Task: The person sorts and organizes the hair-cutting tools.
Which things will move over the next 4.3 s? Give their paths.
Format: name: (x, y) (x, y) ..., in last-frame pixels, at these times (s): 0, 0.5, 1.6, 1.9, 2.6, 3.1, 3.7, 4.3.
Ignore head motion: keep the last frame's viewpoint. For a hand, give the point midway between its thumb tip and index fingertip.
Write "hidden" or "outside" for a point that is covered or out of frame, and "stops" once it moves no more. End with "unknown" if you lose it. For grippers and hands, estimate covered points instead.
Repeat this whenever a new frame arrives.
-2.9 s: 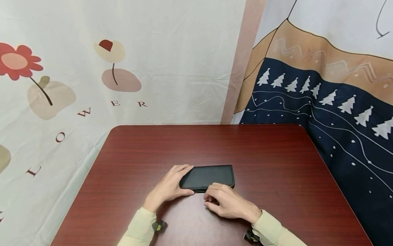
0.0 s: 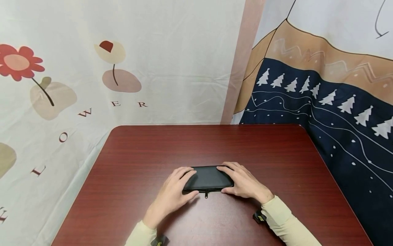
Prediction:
left hand: (192, 183) (197, 194) (199, 198) (197, 197) (196, 198) (190, 198) (177, 197) (170, 195)

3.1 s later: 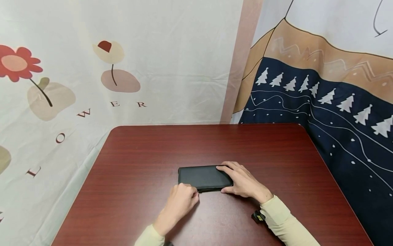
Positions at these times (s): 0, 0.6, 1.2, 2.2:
left hand: (189, 198) (176, 197) (169, 195) unknown

